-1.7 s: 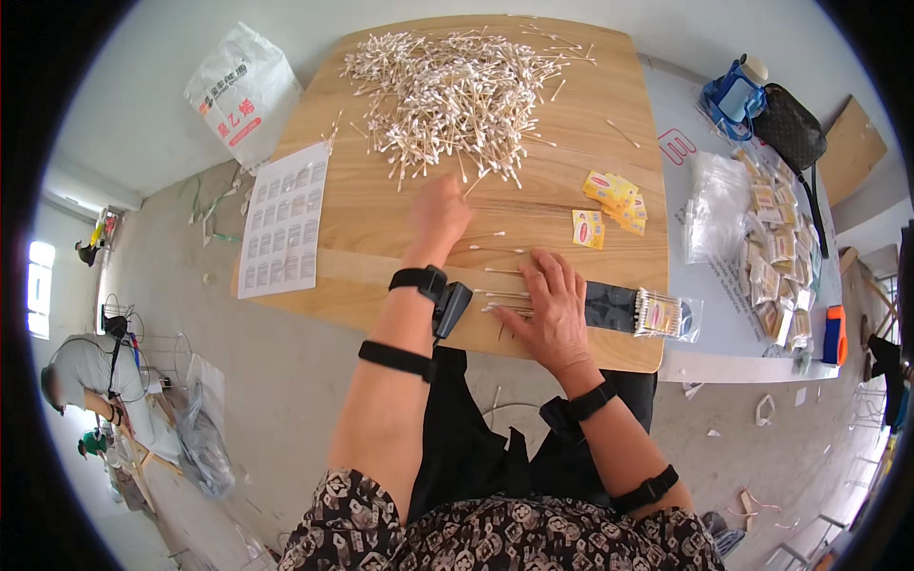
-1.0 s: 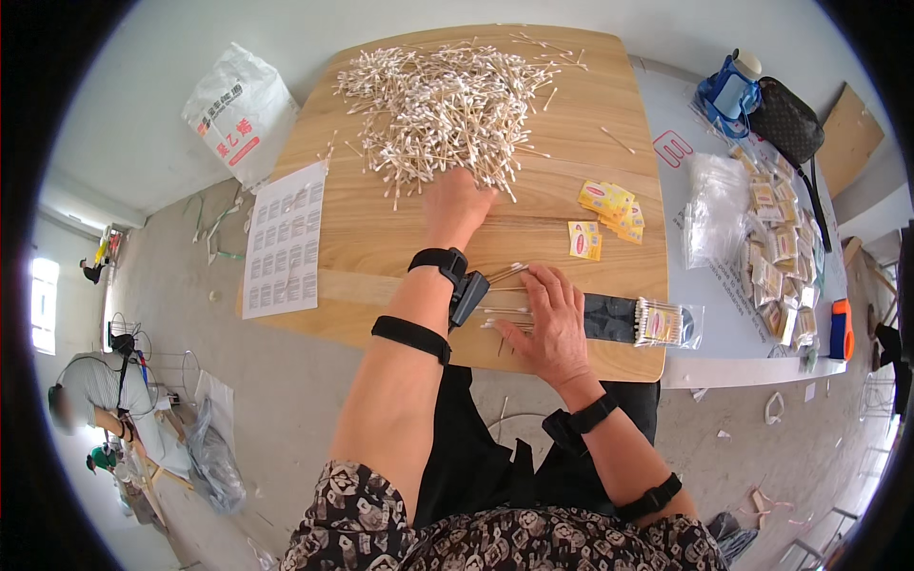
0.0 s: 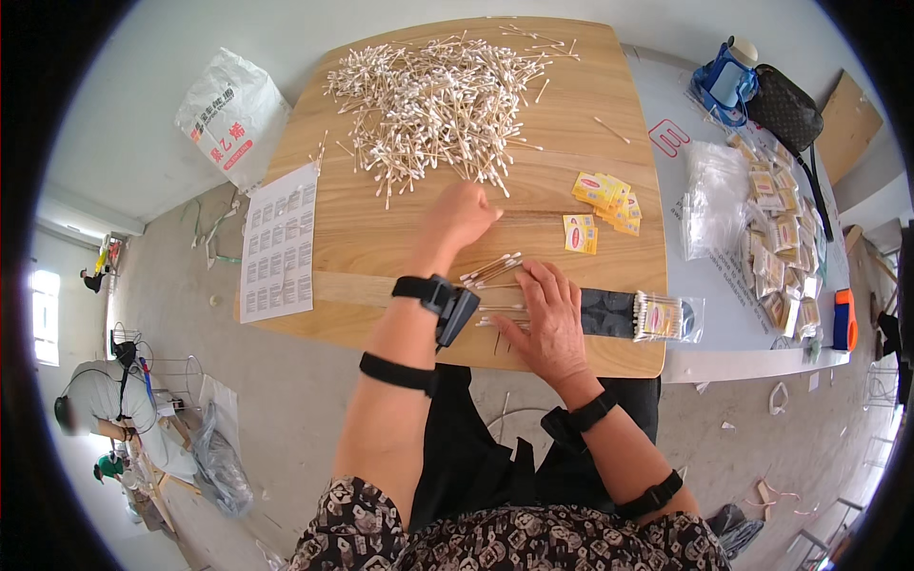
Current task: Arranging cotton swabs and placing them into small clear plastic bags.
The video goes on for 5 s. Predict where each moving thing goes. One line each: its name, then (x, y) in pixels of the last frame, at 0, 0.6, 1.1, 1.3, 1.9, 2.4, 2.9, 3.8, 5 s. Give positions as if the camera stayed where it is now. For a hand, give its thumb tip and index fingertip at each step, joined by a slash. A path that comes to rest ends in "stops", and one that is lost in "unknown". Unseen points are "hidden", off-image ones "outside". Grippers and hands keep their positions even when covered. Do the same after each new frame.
bunch of cotton swabs: (498, 293) (501, 289) (516, 300) (516, 289) (510, 303) (540, 300) (540, 307) (555, 303) (552, 307)
left hand: (499, 219)/(481, 223) (477, 242)/(473, 241) (526, 318)/(511, 281) (533, 313)/(506, 257) (462, 277)/(454, 249) (549, 302)/(522, 253) (523, 298)/(495, 260) (565, 341)/(540, 284) (558, 344)/(534, 286)
right hand: (502, 320)/(523, 273) (515, 311)/(534, 270) (563, 282)/(566, 258) (563, 280)/(564, 260) (564, 280)/(554, 257) (598, 270)/(584, 249) (593, 285)/(582, 262) (573, 291)/(573, 274) (615, 230)/(617, 218)

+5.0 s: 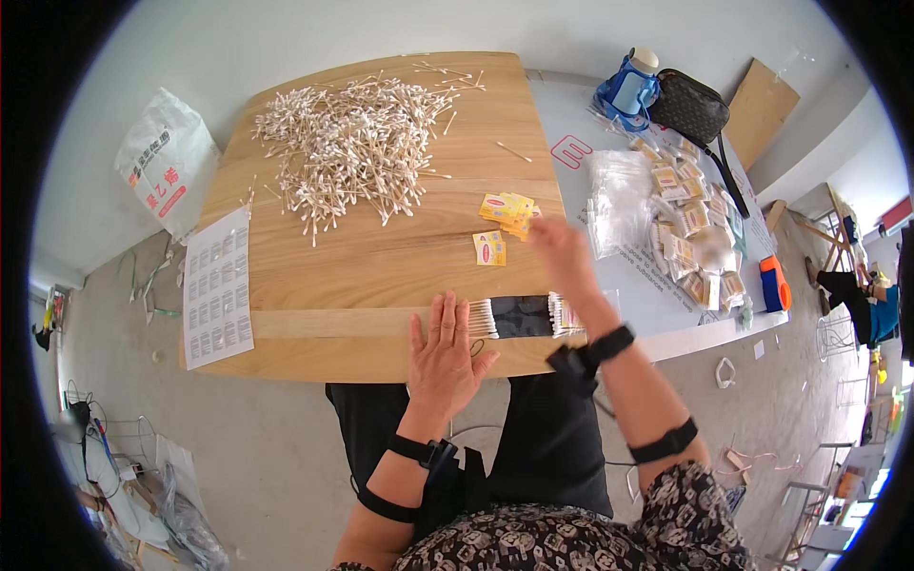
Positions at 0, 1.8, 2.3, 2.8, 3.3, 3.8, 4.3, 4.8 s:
single cotton swab: (534, 217) (433, 225) stops
left hand: (490, 352)/(460, 301) (451, 308)/(454, 292) (481, 311)/(455, 269) (512, 363)/(476, 302) (514, 353)/(489, 292) (471, 309)/(439, 270) (478, 325)/(456, 276) (493, 348)/(470, 294)
right hand: (530, 240)/(532, 229) (516, 301)/(518, 277) (530, 282)/(513, 264) (539, 288)/(522, 271) (542, 287)/(521, 271) (539, 286)/(516, 270) (509, 300)/(509, 282) (506, 302)/(506, 303)

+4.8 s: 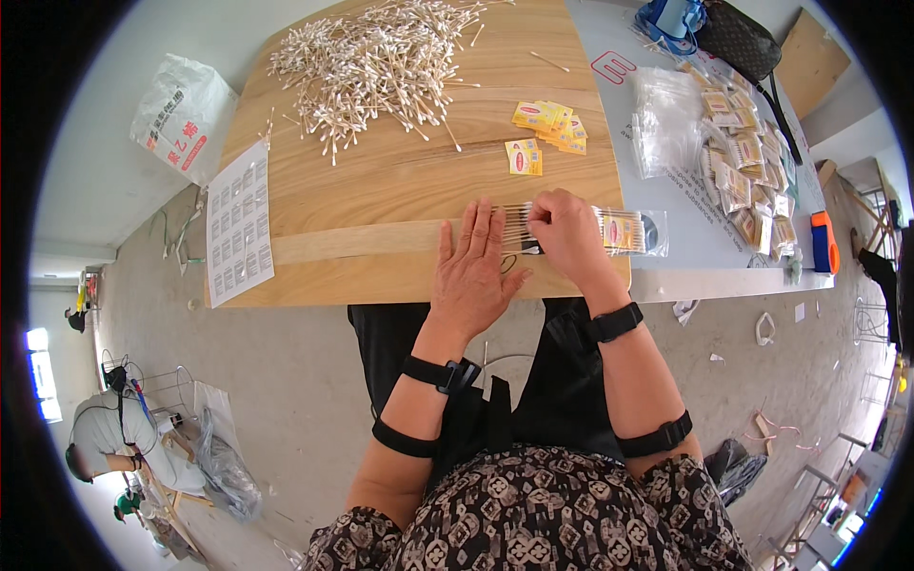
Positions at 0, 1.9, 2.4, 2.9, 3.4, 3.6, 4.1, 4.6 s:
left hand: (522, 269)/(497, 210) (139, 379)/(129, 354) (408, 214)/(407, 180) (483, 208)/(461, 174) (538, 266)/(506, 205) (540, 268)/(510, 204) unknown
right hand: (536, 220)/(536, 220) (864, 245)/(844, 191) (627, 209)/(597, 186) (568, 190)/(549, 175) (562, 237)/(560, 227) (558, 243)/(554, 238) (552, 240)/(551, 234) (549, 237)/(548, 223)

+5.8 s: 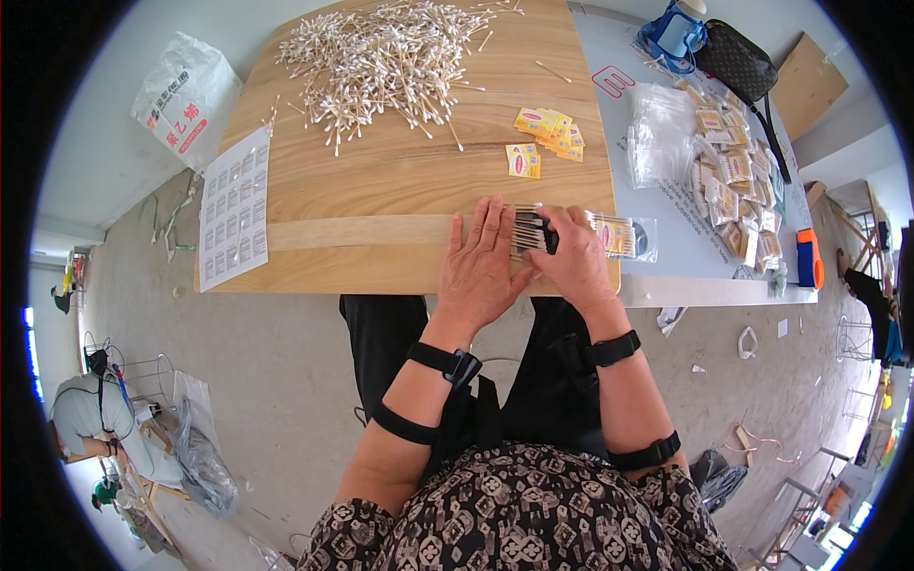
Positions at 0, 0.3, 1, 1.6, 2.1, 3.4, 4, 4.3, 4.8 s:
bunch of cotton swabs: (526, 230) (525, 230) (524, 231) (524, 232) (526, 232) (562, 233) (565, 232) (565, 236) hidden
clear swab bag with yellow label: (621, 237) (621, 237) (621, 237) (621, 237) (621, 237) (609, 235) (612, 236) (608, 239) (603, 238)
right hand: (530, 252)/(540, 213) (533, 258)/(540, 202) (539, 250)/(543, 208) (575, 202)/(561, 183) (548, 252)/(541, 217) (590, 265)/(609, 212) (650, 223)/(648, 214) (626, 214)/(613, 214) (635, 219)/(624, 217)

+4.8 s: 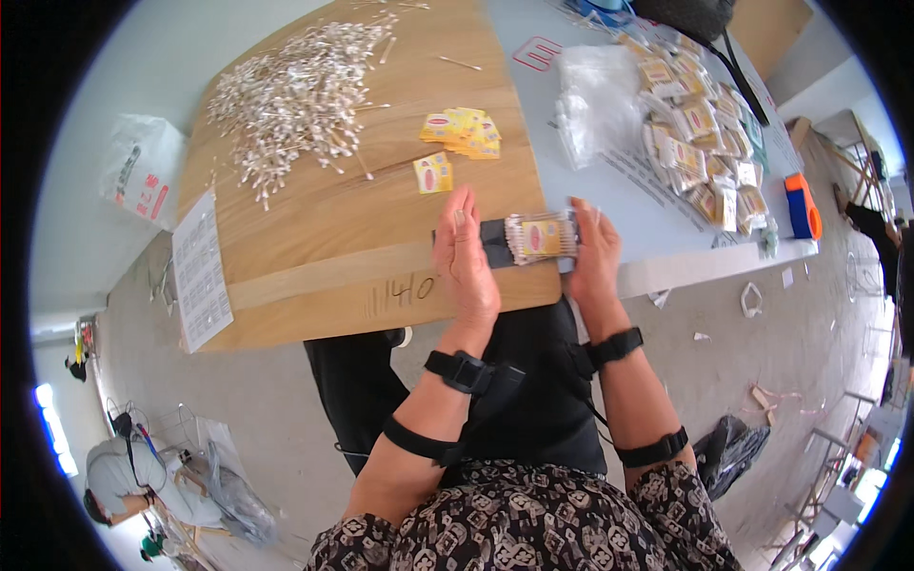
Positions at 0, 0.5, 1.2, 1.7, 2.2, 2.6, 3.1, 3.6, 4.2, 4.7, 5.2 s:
bunch of cotton swabs: hidden hidden hidden hidden hidden hidden (388, 187) (395, 206) (414, 226) (408, 242) (407, 246)
left hand: (439, 206)/(460, 190) (365, 161)/(349, 140) (371, 259)/(343, 223) (348, 222)/(314, 189) (350, 149)/(322, 130) (375, 212)/(356, 178) (367, 275)/(333, 239) (361, 230)/(333, 204) (412, 265)/(389, 224) (416, 284)/(387, 250) (378, 263)/(350, 226)
right hand: (581, 206)/(570, 205) (431, 288)/(427, 279) (416, 219)/(410, 191) (401, 233)/(402, 228) (403, 235)/(407, 231) (407, 226)/(409, 218) (410, 199)/(410, 167) (406, 213)/(400, 200) (444, 228)/(448, 221) (434, 240)/(440, 233) (424, 264)/(426, 247)

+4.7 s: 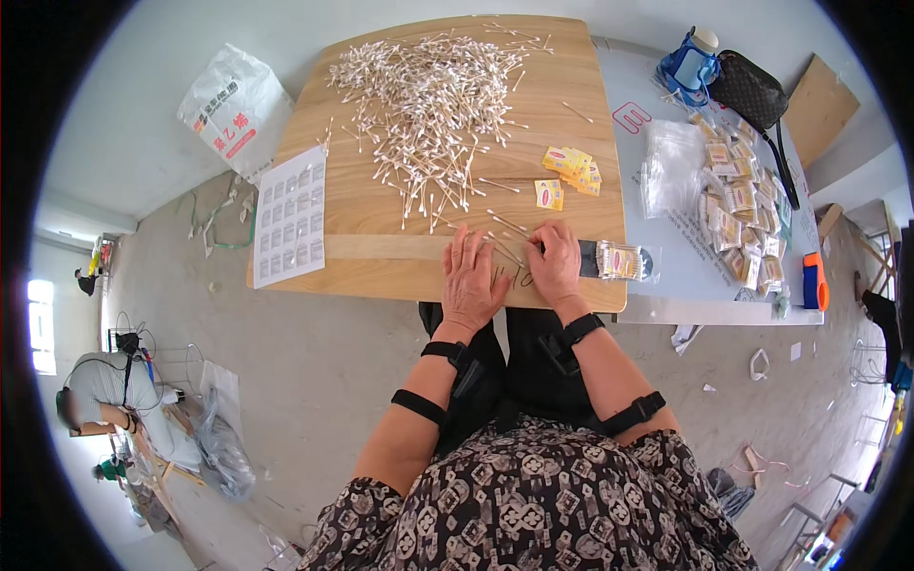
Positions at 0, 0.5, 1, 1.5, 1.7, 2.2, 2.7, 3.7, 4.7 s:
bunch of cotton swabs: (508, 241) (507, 245) (507, 251) (506, 258) (504, 259) (506, 264) (505, 263) (512, 254) (494, 253)
left hand: (506, 277)/(490, 244) (474, 253)/(461, 215) (444, 252)/(437, 218) (443, 238)/(438, 232) (444, 246)/(442, 239) (468, 231)/(464, 227) (500, 215)/(501, 191) (499, 245)/(496, 241) (443, 238)/(445, 227)
right hand: (529, 246)/(536, 241) (517, 262)/(524, 249) (521, 253)/(526, 242) (511, 272)/(519, 255) stops

